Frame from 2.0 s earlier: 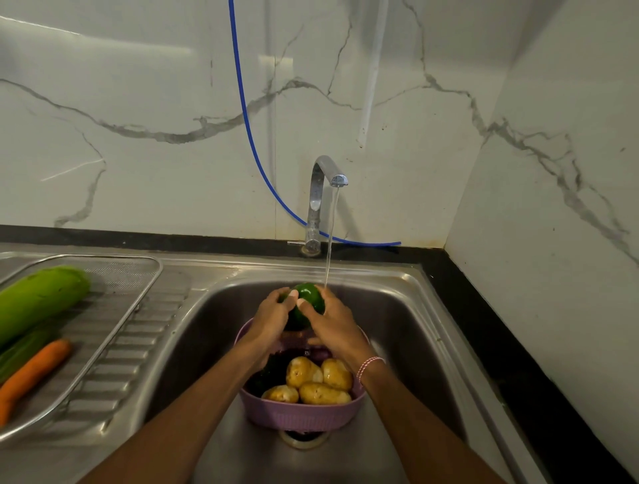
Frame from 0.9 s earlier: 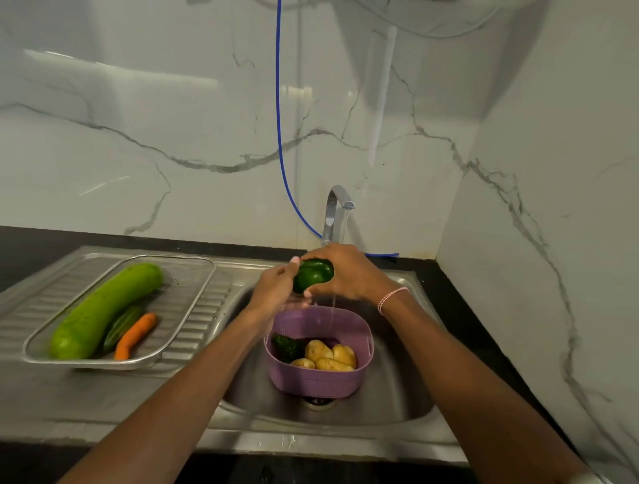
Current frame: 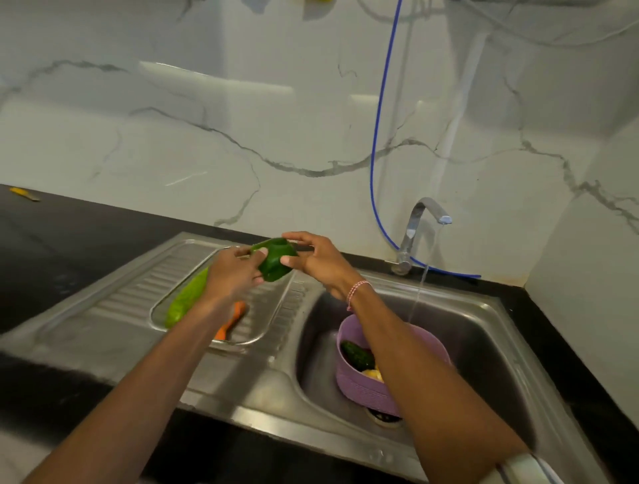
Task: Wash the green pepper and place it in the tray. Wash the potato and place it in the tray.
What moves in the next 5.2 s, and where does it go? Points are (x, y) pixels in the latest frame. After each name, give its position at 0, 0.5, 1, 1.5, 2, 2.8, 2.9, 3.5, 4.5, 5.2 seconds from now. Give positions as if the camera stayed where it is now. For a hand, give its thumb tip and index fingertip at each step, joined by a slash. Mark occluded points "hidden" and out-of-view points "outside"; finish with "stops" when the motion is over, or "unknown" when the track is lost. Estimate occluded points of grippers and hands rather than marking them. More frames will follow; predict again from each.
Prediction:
green bell pepper: (274, 258) (242, 325) (221, 328) stops
pale yellow potato: (389, 364) (389, 364) (389, 364) (390, 367) (400, 325) (410, 318) (411, 320) (407, 311) (400, 312) (406, 322)
left hand: (264, 250)/(265, 256) (247, 313)/(228, 304) (304, 269)/(302, 266) (397, 359)/(388, 359) (399, 318)/(395, 321) (413, 314)/(418, 306) (424, 329)/(427, 311) (402, 296)/(415, 316) (388, 291)/(401, 314) (401, 314)/(413, 319)
right hand: (282, 262)/(283, 239) (265, 306)/(243, 297) (348, 294)/(338, 288) (409, 356)/(404, 352) (419, 313)/(413, 316) (408, 308)/(408, 301) (416, 303)/(417, 306) (418, 299)/(410, 301) (407, 298)/(402, 296) (408, 307)/(395, 303)

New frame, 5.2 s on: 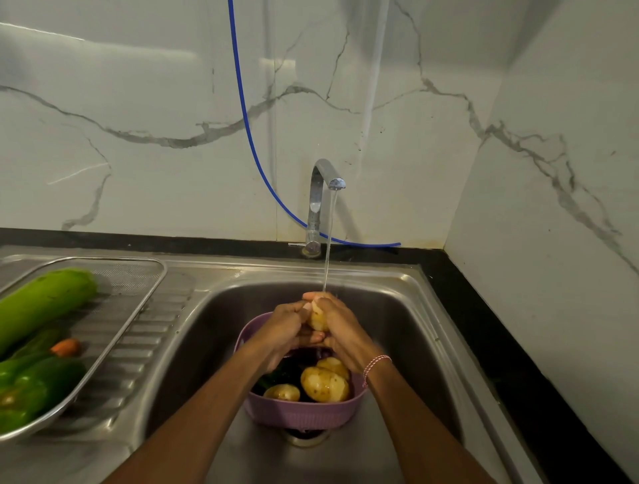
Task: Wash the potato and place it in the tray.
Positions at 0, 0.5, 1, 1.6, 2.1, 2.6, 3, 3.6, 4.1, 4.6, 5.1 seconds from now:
pale yellow potato: (318, 316) (318, 315) (320, 308) (315, 308) (317, 307) (318, 305) (319, 309) (326, 307) (321, 301) (316, 294) (316, 298)
left hand: (309, 308)/(325, 311) (309, 302)/(325, 305) (328, 318)/(322, 301) (307, 295)/(320, 301) (314, 299)/(322, 296) (324, 317)/(320, 303) (329, 317)/(316, 292) (317, 296)/(327, 316) (326, 310)/(327, 285) (309, 288)/(316, 278) (315, 294)/(320, 292)
right hand: (317, 298)/(301, 296) (322, 296)/(306, 297) (325, 289)/(311, 298) (316, 290)/(311, 286) (318, 288)/(314, 286) (319, 294)/(316, 293) (323, 290)/(319, 294) (337, 280)/(328, 286) (332, 281)/(327, 282) (313, 293)/(315, 275) (319, 282)/(310, 289)

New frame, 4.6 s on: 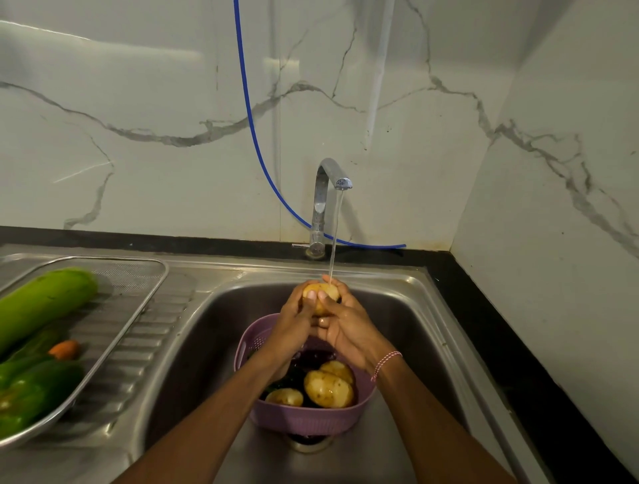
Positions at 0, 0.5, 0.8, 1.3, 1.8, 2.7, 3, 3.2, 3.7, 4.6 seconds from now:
pale yellow potato: (321, 296) (320, 301) (327, 299) (320, 297) (329, 304) (318, 302) (324, 304) (324, 302) (323, 313) (323, 313)
left hand: (313, 291)/(321, 280) (320, 296)/(324, 294) (321, 294)/(328, 293) (306, 293)/(318, 284) (329, 302)/(330, 281) (307, 289)/(320, 287) (325, 305)/(328, 282) (323, 309)/(328, 302) (315, 301)/(326, 297) (324, 309)/(328, 293)
right hand: (317, 295)/(319, 277) (323, 284)/(314, 291) (332, 283)/(321, 286) (322, 290)/(316, 282) (329, 279)/(320, 285) (308, 294)/(303, 294) (323, 286)/(313, 294) (311, 293)/(305, 306) (314, 288)/(304, 311) (313, 291)/(306, 300)

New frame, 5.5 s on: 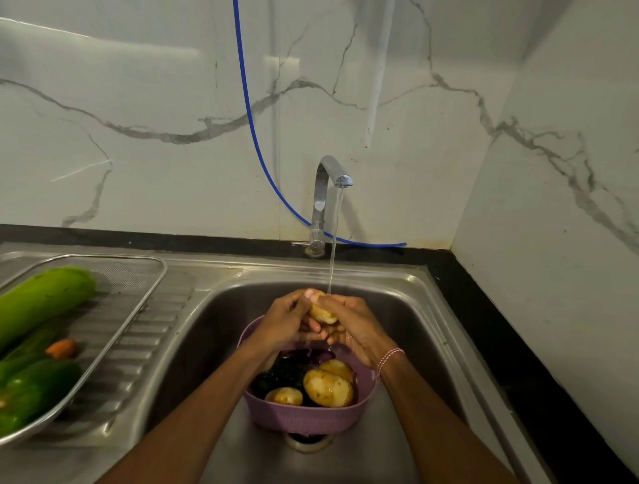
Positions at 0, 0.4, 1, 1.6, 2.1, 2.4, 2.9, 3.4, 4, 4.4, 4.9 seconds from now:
pale yellow potato: (321, 308) (313, 316) (327, 308) (307, 298) (311, 304) (316, 310) (313, 317) (325, 332) (318, 247) (257, 313) (84, 307)
left hand: (310, 295)/(324, 297) (301, 298)/(311, 319) (308, 290)/(312, 311) (304, 299)/(304, 291) (314, 316)/(309, 290) (318, 322)/(318, 294) (307, 300)/(309, 320) (301, 350)/(319, 349) (292, 293)/(306, 254) (255, 355)/(258, 322) (27, 293)/(46, 328)
right hand: (312, 298)/(306, 304) (298, 309)/(298, 304) (319, 293)/(319, 293) (304, 312)/(318, 283) (308, 328)/(310, 303) (308, 334)/(317, 310) (309, 306)/(308, 310) (317, 355)/(315, 332) (289, 258)/(312, 223) (245, 309)/(255, 299) (69, 305)/(90, 287)

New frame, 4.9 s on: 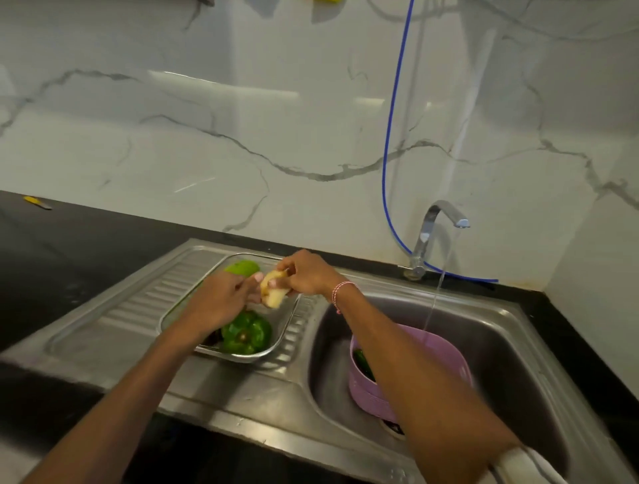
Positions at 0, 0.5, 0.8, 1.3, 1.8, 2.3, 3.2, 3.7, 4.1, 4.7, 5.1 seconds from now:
pale yellow potato: (275, 288) (271, 311) stops
large yellow potato: (423, 390) (423, 390) (423, 390) (420, 388) (419, 381) (421, 341) (421, 321) (420, 328) (419, 329) (413, 326) (413, 325)
left hand: (261, 273)/(260, 297) (270, 278)/(258, 297) (378, 288)/(385, 288) (404, 375)/(408, 376) (403, 370)/(409, 370) (409, 359)/(416, 348) (428, 324)/(421, 312) (433, 333)/(423, 314) (430, 326)/(420, 322) (424, 325)/(413, 320) (423, 324)/(411, 319)
right hand: (270, 285)/(275, 276) (276, 286)/(277, 285) (405, 301)/(402, 309) (417, 398)/(413, 375) (415, 395)/(410, 367) (414, 333)/(421, 326) (432, 312)/(419, 308) (431, 307)/(421, 313) (431, 317)/(420, 322) (424, 316)/(416, 321) (423, 319)/(410, 315)

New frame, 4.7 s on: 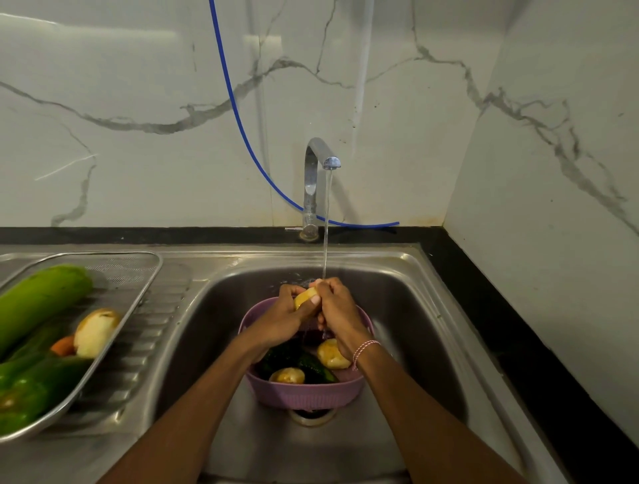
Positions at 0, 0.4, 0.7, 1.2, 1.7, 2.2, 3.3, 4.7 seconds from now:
large yellow potato: (307, 298) (306, 298) (310, 300) (305, 297) (315, 298) (320, 298) stops
left hand: (317, 295)/(307, 291) (315, 295)/(305, 290) (316, 299)/(307, 291) (310, 292)/(304, 291) (315, 293)/(314, 290) (328, 301)/(323, 284) (326, 292)/(329, 275) (324, 289)/(319, 279)
right hand: (319, 284)/(311, 290) (319, 287)/(304, 286) (319, 284)/(311, 293) (316, 288)/(302, 287) (325, 274)/(313, 284) (332, 267)/(322, 283) (337, 269)/(329, 277) (340, 270)/(324, 280)

